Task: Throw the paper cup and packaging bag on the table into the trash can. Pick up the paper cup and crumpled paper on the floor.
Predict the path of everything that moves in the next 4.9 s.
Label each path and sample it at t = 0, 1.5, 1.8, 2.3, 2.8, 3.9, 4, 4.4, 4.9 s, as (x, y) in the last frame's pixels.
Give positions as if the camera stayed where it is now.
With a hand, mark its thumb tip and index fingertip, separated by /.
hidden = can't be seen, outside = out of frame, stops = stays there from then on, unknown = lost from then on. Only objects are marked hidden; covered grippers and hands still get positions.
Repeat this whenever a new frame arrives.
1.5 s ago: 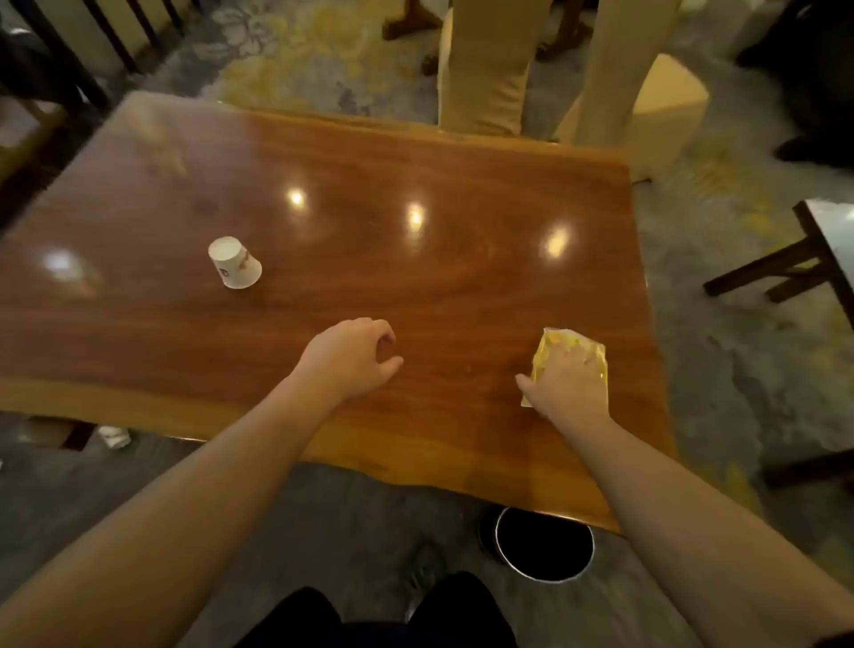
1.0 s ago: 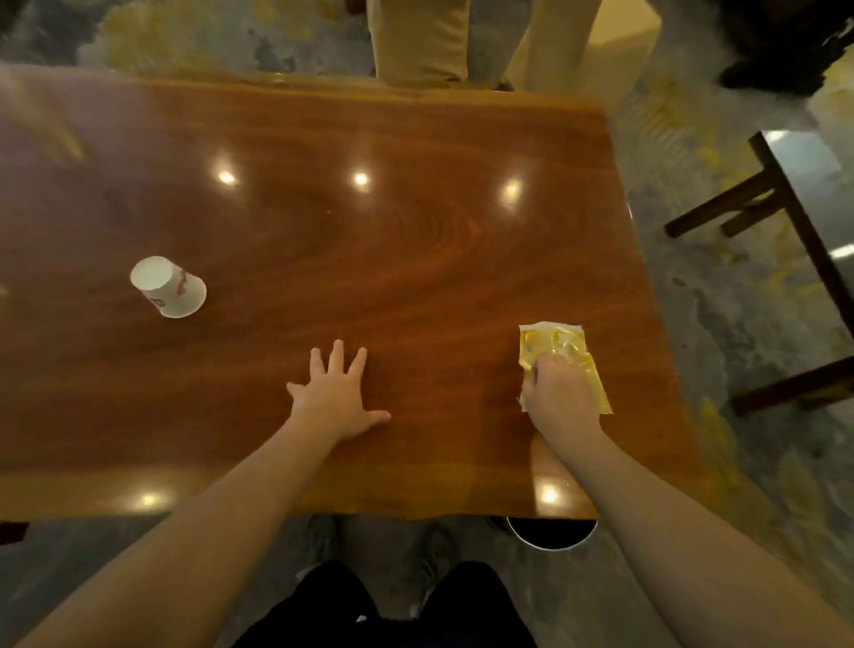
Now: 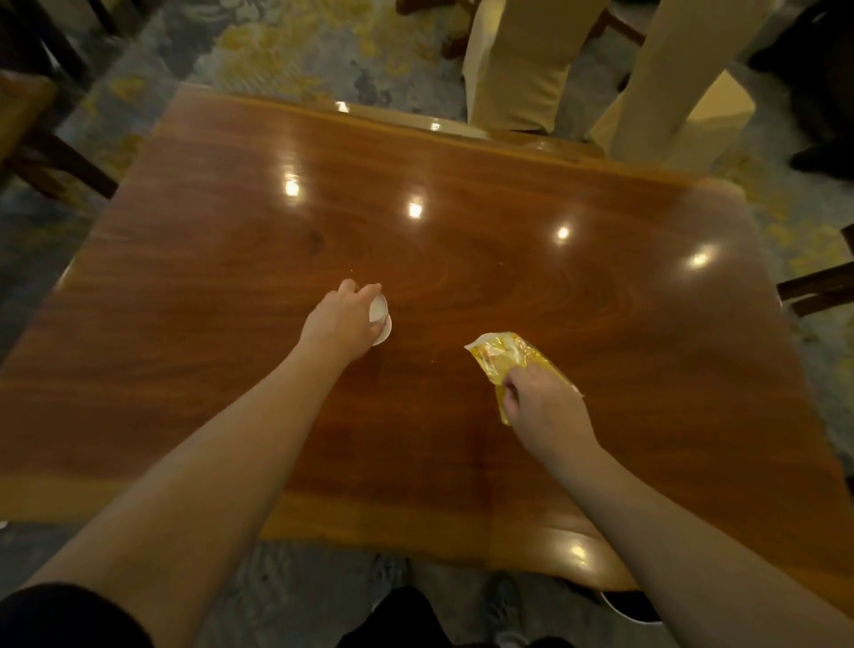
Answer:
white paper cup with red print: (376, 319) outside outside (660, 600) (641, 587) hidden hidden hidden hidden
yellow packaging bag: (514, 367) outside outside (731, 631) (692, 604) hidden hidden hidden hidden
left hand: (386, 320)/(375, 280) outside outside (681, 620)/(654, 585) (665, 608)/(637, 568) outside outside outside outside
right hand: (509, 390)/(508, 392) outside outside outside/(737, 647) (703, 621)/(699, 609) outside outside outside outside

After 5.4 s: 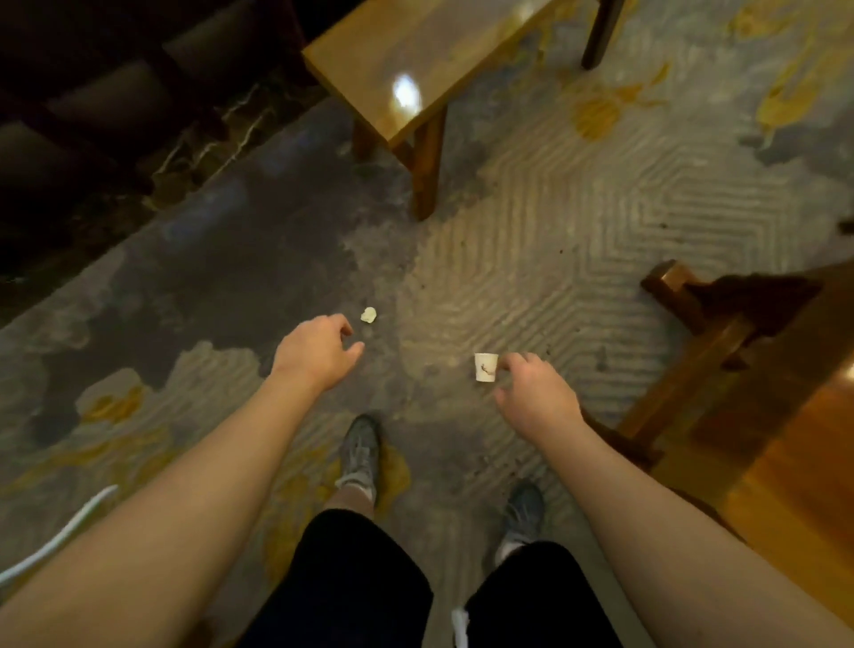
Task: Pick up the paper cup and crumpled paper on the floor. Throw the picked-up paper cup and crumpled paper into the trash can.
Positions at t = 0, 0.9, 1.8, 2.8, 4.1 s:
white paper cup: (486, 367) (480, 361) (435, 360) outside outside
crumpled white paper: (368, 315) (375, 314) (371, 331) (715, 439) outside
left hand: (363, 344)/(350, 337) (380, 323)/(374, 307) (373, 330)/(372, 328) (735, 466)/(746, 433) outside
right hand: (497, 387)/(503, 366) (467, 362)/(483, 352) (424, 367)/(441, 347) outside outside

